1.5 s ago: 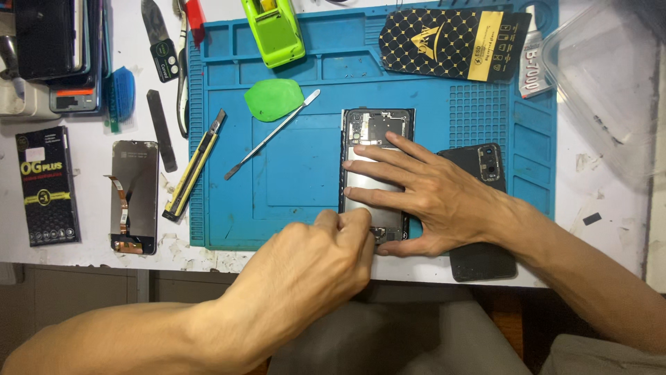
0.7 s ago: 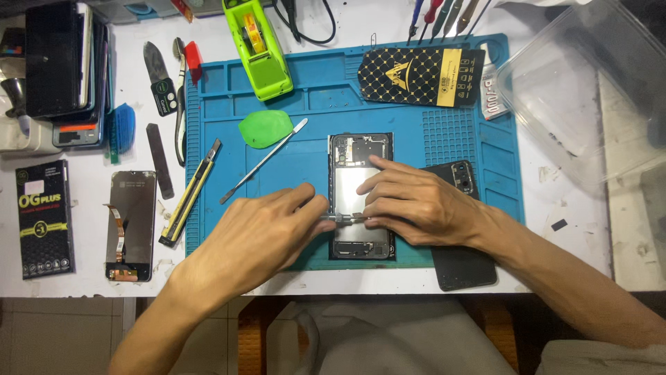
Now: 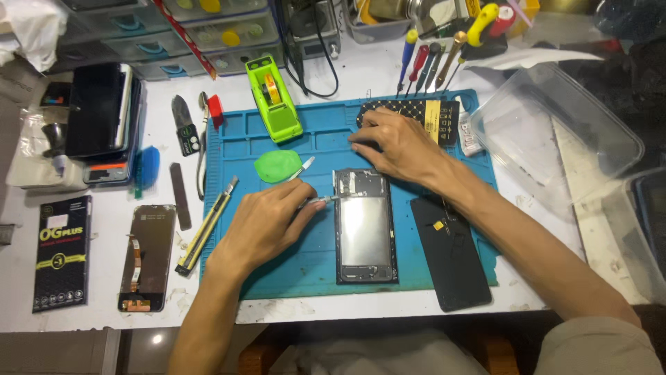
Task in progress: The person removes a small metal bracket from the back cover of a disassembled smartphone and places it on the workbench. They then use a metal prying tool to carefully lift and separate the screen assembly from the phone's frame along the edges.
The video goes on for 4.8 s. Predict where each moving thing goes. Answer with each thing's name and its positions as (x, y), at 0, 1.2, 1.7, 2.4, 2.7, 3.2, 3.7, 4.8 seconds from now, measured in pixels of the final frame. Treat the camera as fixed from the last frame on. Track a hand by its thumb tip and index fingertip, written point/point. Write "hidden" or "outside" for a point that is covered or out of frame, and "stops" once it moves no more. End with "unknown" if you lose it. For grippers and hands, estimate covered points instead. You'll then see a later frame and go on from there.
small silver precision screwdriver: (316, 200) (344, 273) (348, 276) hidden hidden hidden hidden (356, 258)
left hand: (318, 205)/(312, 204) (343, 278)/(319, 278) (343, 279)/(322, 281) (371, 293)/(369, 310) (352, 275)/(363, 283) (391, 283)/(382, 291) (357, 273)/(362, 282) (354, 267)/(327, 260)
right hand: (354, 145)/(352, 142) (379, 291)/(348, 239) (377, 291)/(348, 238) (380, 287)/(351, 242) (379, 291)/(351, 243) (386, 283)/(353, 244) (381, 293)/(352, 244) (377, 282)/(358, 236)

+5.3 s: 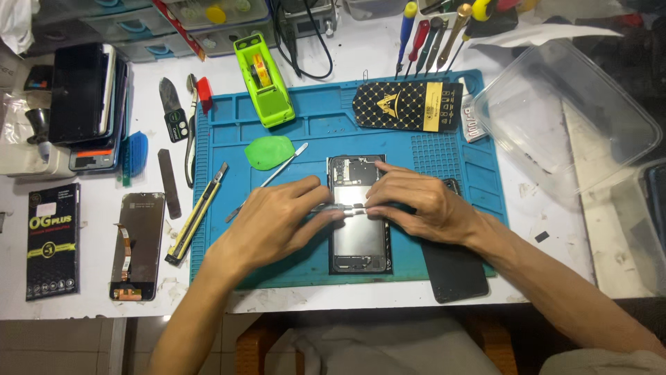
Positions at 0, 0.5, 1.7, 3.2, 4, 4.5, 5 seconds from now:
small silver precision screwdriver: (337, 208) (307, 172) (353, 266) hidden hidden hidden (353, 230)
left hand: (335, 214)/(328, 209) (305, 181)/(298, 178) (332, 267)/(332, 271) (379, 260)/(357, 269) (385, 260)/(367, 273) (350, 266)/(353, 282) (348, 235)/(322, 237)
right hand: (370, 213)/(362, 212) (350, 115)/(346, 111) (386, 284)/(348, 219) (384, 283)/(353, 226) (382, 279)/(353, 225) (384, 284)/(350, 224) (379, 241)/(370, 231)

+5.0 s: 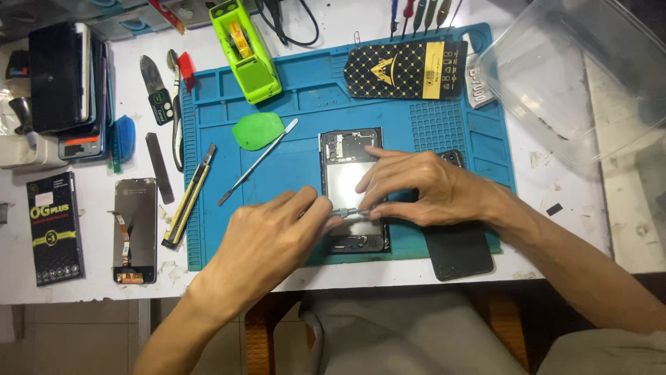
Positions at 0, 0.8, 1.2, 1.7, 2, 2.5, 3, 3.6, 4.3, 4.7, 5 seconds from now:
small silver precision screwdriver: (343, 213) (292, 158) (359, 240) (364, 239) (365, 238) hidden hidden hidden hidden (348, 202) (319, 173)
left hand: (339, 218)/(311, 221) (284, 162)/(277, 166) (362, 246)/(332, 243) (358, 247)/(344, 248) (354, 242)/(347, 251) (392, 255)/(381, 274) (381, 248)/(386, 264) (378, 240)/(383, 253) (387, 239)/(358, 234) (343, 209)/(318, 200) (307, 173)/(300, 172)
right hand: (372, 223)/(362, 212) (341, 103)/(333, 91) (387, 241)/(349, 180) (386, 240)/(354, 180) (386, 239)/(355, 181) (385, 239)/(357, 182) (387, 226)/(358, 184) (383, 229)/(357, 184) (389, 241)/(359, 180) (388, 220)/(376, 199) (369, 173)/(360, 173)

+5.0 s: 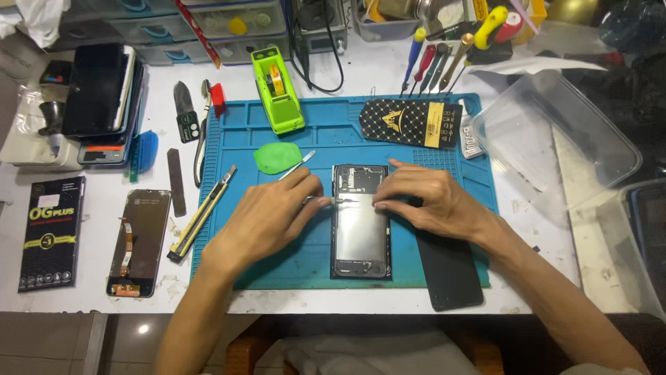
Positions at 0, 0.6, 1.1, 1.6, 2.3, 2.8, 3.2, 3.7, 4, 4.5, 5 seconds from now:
small silver precision screwdriver: (333, 201) (306, 203) (325, 206) (301, 217) (307, 210) (303, 210) (407, 233) (405, 210) (410, 205) (412, 197) (436, 187)
black phone back cover: (447, 255) (447, 255) (441, 240) (440, 241) (450, 245) (449, 241) (474, 236) (475, 239) (469, 241) (464, 247) (464, 247)
clear plastic container: (554, 144) (554, 144) (554, 144) (554, 144) (554, 144) (554, 144) (554, 144) (554, 144) (554, 144) (554, 144) (556, 166)
left hand: (323, 199)/(315, 198) (293, 208)/(284, 214) (340, 236)/(326, 223) (301, 226)/(297, 217) (303, 220)/(297, 215) (299, 216)/(295, 213) (400, 234)/(393, 229) (393, 212)/(386, 208) (399, 207)/(395, 201) (396, 204)/(398, 199) (422, 195)/(422, 186)
right hand: (377, 205)/(370, 204) (376, 170)/(377, 168) (380, 257)/(393, 221) (424, 252)/(440, 222) (465, 240)/(483, 222) (432, 262)/(486, 223) (455, 246)/(509, 210) (466, 239)/(508, 212) (459, 240)/(499, 215) (509, 212)/(540, 195) (534, 201)/(541, 194)

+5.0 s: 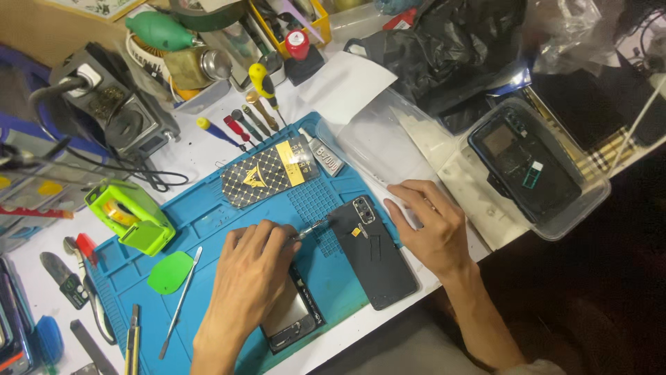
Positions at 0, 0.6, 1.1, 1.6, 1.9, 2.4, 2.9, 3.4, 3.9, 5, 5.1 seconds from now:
small silver precision screwdriver: (306, 232) (356, 181) (368, 184) (368, 184) (369, 187) (362, 193) (352, 196) (292, 245) (225, 269) stops
clear plastic container: (393, 154) (375, 157) (377, 177) (372, 176) (367, 177) (367, 176) (364, 172) (376, 157) (388, 165) (395, 163) (395, 163)
left hand: (297, 247)/(292, 239) (345, 183)/(344, 181) (337, 190)/(356, 177) (336, 194)/(355, 179) (333, 205)/(353, 185) (329, 207)/(343, 196) (334, 203)/(331, 204) (287, 251)/(280, 247) (221, 277)/(214, 272) stops
right hand: (391, 195)/(390, 190) (401, 195)/(413, 218) (394, 201)/(405, 221) (394, 202)/(401, 219) (395, 202)/(401, 217) (397, 200)/(404, 223) (395, 199)/(402, 222) (416, 182)/(418, 213) (429, 194)/(418, 230) (247, 261)/(230, 258) (251, 261)/(233, 257)

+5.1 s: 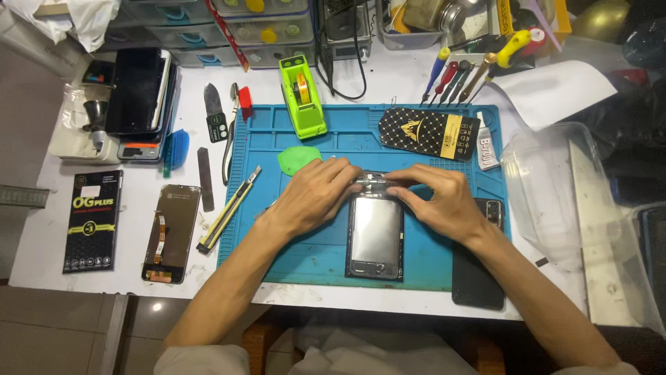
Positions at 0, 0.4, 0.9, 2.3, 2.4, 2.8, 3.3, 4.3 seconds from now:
small silver precision screwdriver: (366, 182) (369, 188) (370, 189) (373, 193) (373, 192) (374, 193) (375, 195) (375, 189)
left hand: (360, 184)/(357, 176) (362, 187)/(363, 179) (365, 189)/(361, 187) (364, 188)/(356, 193) (365, 188)/(358, 194) (367, 188)/(360, 190) (370, 196)/(361, 193) (369, 188)/(360, 192)
right hand: (393, 189)/(384, 175) (392, 188)/(388, 182) (391, 191)/(389, 178) (392, 196)/(387, 195) (392, 196)/(387, 196) (392, 199)/(386, 195) (393, 195)/(390, 197) (400, 188)/(396, 188)

